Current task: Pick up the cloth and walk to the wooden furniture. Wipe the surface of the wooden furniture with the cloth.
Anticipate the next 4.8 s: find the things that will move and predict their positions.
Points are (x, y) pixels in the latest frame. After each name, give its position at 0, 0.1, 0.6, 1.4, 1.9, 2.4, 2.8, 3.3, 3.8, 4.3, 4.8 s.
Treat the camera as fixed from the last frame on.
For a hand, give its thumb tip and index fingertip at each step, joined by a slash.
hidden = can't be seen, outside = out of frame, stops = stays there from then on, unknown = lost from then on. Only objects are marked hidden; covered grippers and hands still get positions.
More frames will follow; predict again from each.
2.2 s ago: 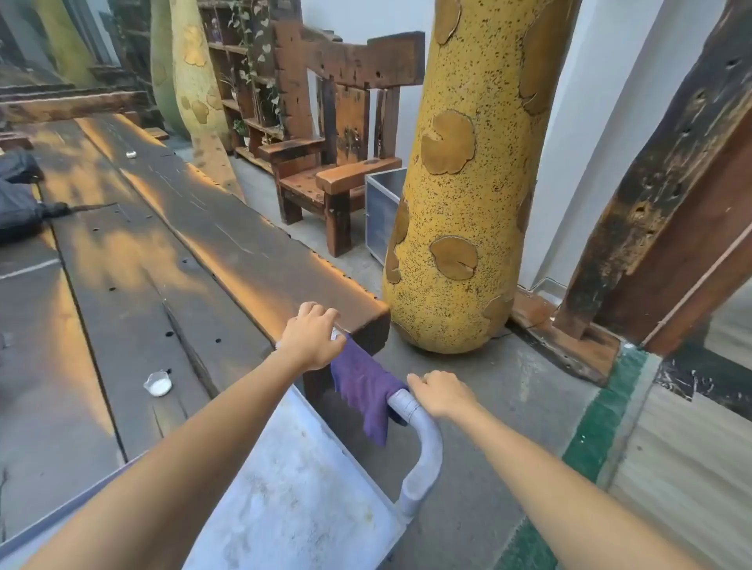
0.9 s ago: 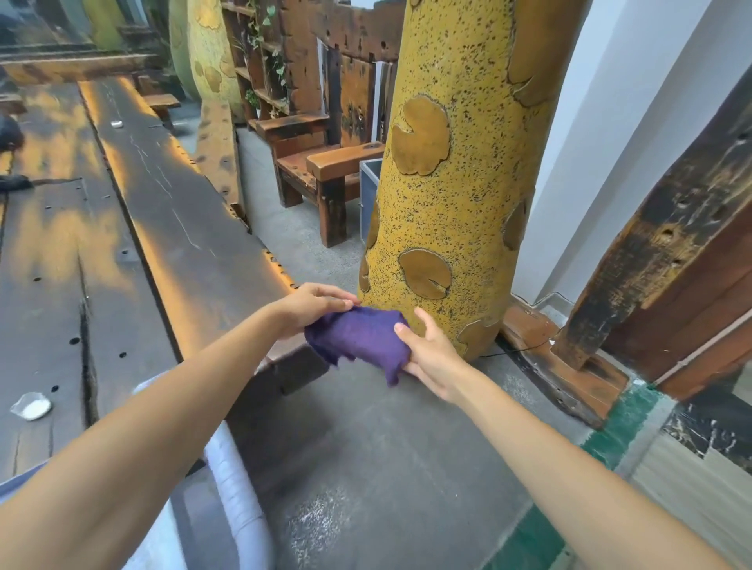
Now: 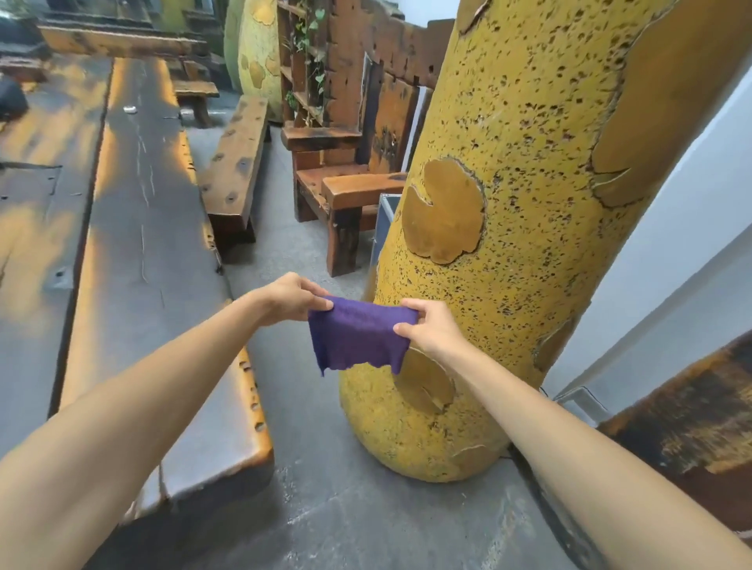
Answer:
purple cloth: (358, 335) (355, 312) (328, 206) (313, 127) (314, 102) (317, 83) (315, 70) (326, 42) (352, 17) (358, 19) (363, 1)
left hand: (331, 308)/(335, 305) (326, 293)/(330, 286) (300, 190)/(299, 193) (293, 117)/(293, 121) (300, 90)/(303, 93) (306, 73)/(310, 75) (306, 60)/(308, 61) (323, 33)/(325, 35) (351, 11)/(353, 14) (354, 12)/(355, 13) (360, 9)/(361, 10)
right hand: (395, 331)/(402, 303) (386, 308)/(393, 284) (356, 190)/(362, 197) (339, 120)/(341, 126) (340, 88)/(337, 92) (339, 78)/(335, 80) (335, 67)/(333, 68) (345, 38)/(341, 34) (368, 15)/(367, 10) (362, 27)/(372, 17) (359, 8)/outside

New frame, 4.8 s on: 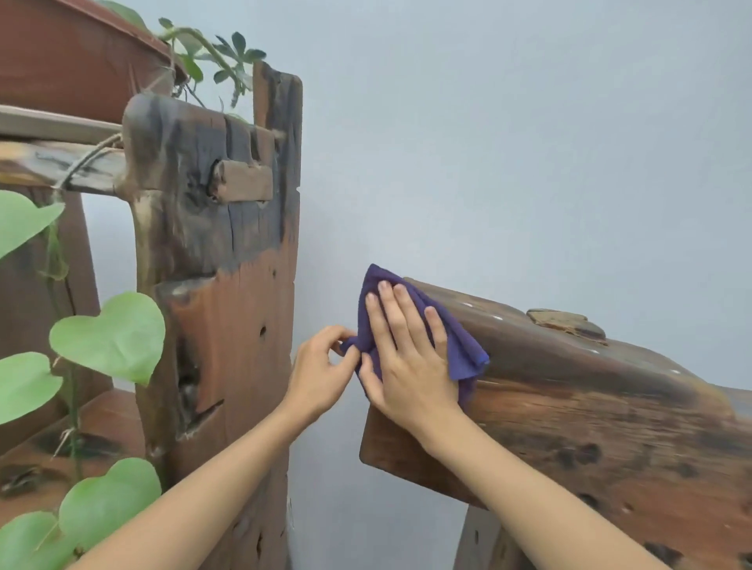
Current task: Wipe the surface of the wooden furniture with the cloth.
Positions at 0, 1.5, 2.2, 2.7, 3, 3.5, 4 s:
purple cloth: (417, 335) (448, 327) (402, 318) (393, 391) (384, 409) (577, 396) (451, 441)
left hand: (357, 346)/(363, 348) (373, 255)/(419, 273) (304, 351)/(356, 374) (345, 325)/(362, 324) (354, 318)/(360, 306) (427, 282)/(435, 289) (418, 282)/(432, 288)
right hand: (372, 352)/(381, 296) (438, 275)/(435, 269) (371, 364)/(377, 332) (380, 444)/(379, 420) (360, 456)/(367, 443) (551, 390)/(566, 341) (430, 445)/(418, 403)

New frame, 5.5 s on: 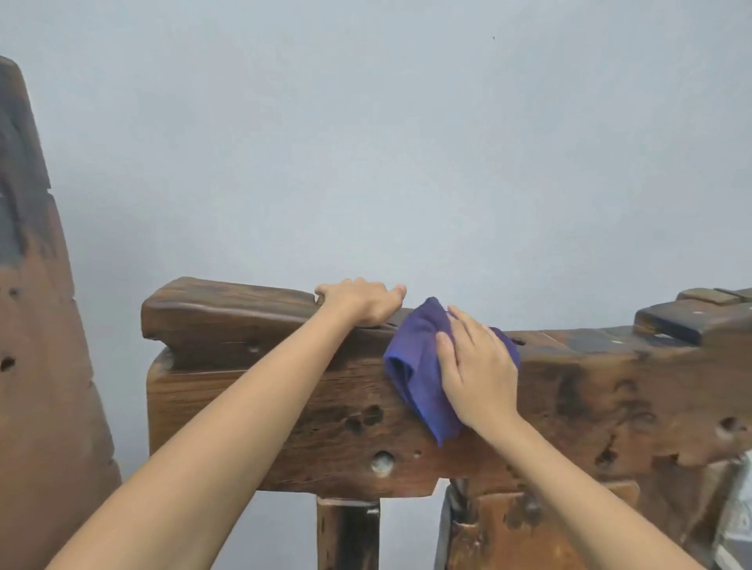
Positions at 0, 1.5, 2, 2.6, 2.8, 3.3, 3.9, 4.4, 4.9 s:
purple cloth: (437, 367) (635, 371) (606, 358) (559, 384) (565, 367) (532, 386) (612, 362) (496, 361) (612, 389)
left hand: (396, 290)/(376, 300) (398, 304)/(382, 318) (398, 301)/(377, 316) (400, 299)/(379, 309) (455, 307)/(432, 321) (450, 301)/(427, 310) (452, 310)/(429, 316) (445, 300)/(425, 313) (446, 306)/(428, 312)
right hand: (443, 335)/(441, 313) (645, 326)/(644, 305) (578, 324)/(581, 340) (537, 344)/(515, 336) (533, 323)/(529, 336) (508, 364)/(478, 342) (612, 323)/(609, 330) (474, 322)/(467, 327) (595, 376)/(591, 337)

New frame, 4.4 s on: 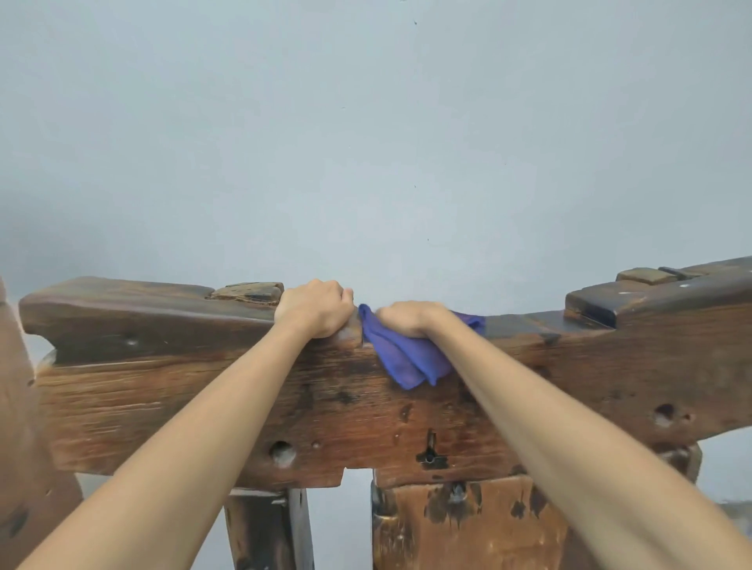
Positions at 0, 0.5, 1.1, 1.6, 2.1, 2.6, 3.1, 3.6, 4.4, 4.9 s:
purple cloth: (411, 349) (515, 373) (369, 424) (598, 372) (717, 355) (648, 401) (709, 409) (723, 355) (718, 329) outside
left hand: (344, 288)/(333, 302) (343, 294)/(336, 302) (345, 301)/(337, 306) (375, 315)/(355, 320) (582, 291)/(551, 312) (580, 292)/(564, 310) (574, 287)/(546, 312) (580, 285)/(556, 321) (559, 308)/(564, 325) (559, 306)/(554, 323)
right hand: (383, 310)/(387, 316) (497, 361)/(499, 321) (349, 415)/(374, 374) (580, 367)/(576, 326) (705, 347)/(710, 307) (634, 390)/(686, 372) (701, 399)/(681, 365) (703, 347)/outside (713, 312)/(707, 273) outside

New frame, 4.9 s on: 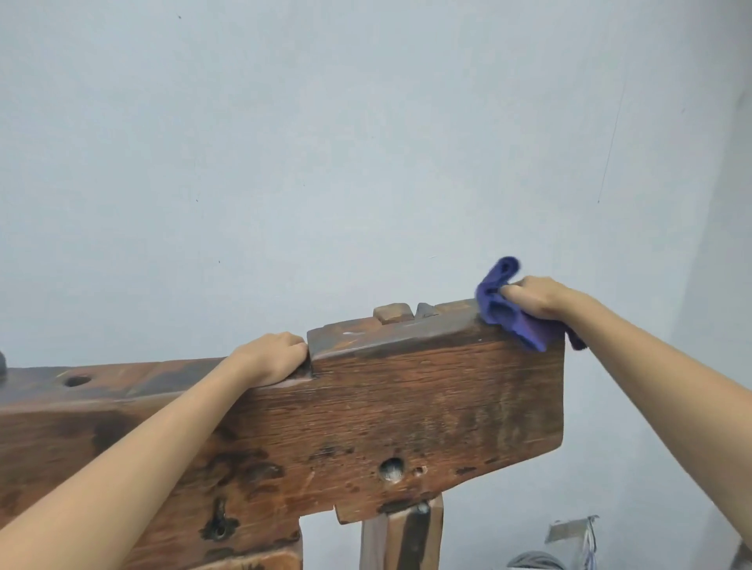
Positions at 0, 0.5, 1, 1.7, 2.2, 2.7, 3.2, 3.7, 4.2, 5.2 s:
purple cloth: (521, 308) (308, 370) (468, 322) (408, 309) (313, 341) (410, 358) (442, 361) (503, 334) (547, 343) (559, 340)
left hand: (299, 345)/(296, 364) (283, 356)/(277, 337) (287, 346)/(282, 361) (293, 347)/(287, 362) (285, 354)/(286, 362) (297, 345)/(289, 371) (295, 348)/(287, 371) (343, 305)/(337, 320) (506, 305)/(497, 302) (502, 304)/(494, 301)
right hand: (499, 293)/(511, 307) (248, 335)/(274, 339) (460, 297)/(463, 304) (392, 298)/(403, 310) (282, 327)/(294, 338) (418, 370)/(418, 310) (450, 330)/(438, 306) (525, 298)/(510, 303) (557, 331)/(540, 344) (545, 314)/(525, 307)

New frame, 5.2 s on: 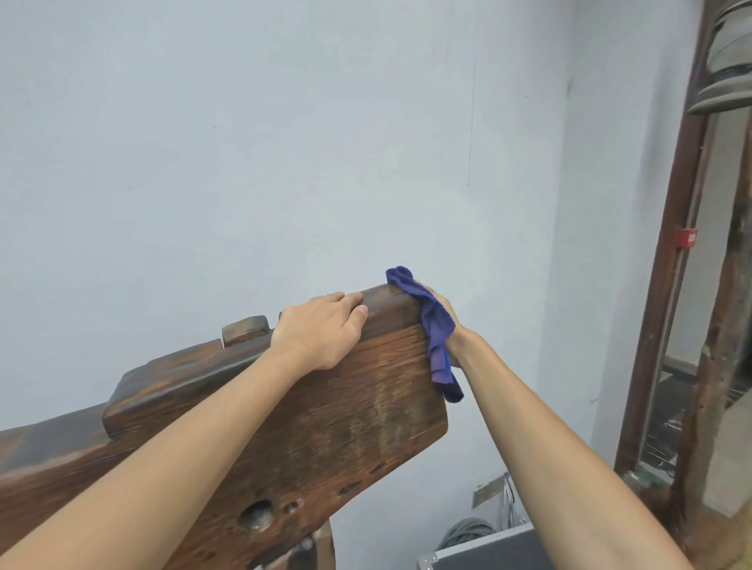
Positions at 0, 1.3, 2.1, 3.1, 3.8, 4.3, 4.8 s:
purple cloth: (432, 327) (336, 298) (172, 366) outside outside hidden outside
left hand: (359, 301)/(359, 298) (53, 411)/(28, 446) outside unknown
right hand: (416, 303)/(398, 298) (295, 317)/(300, 311) (127, 398)/(135, 408) outside outside unknown

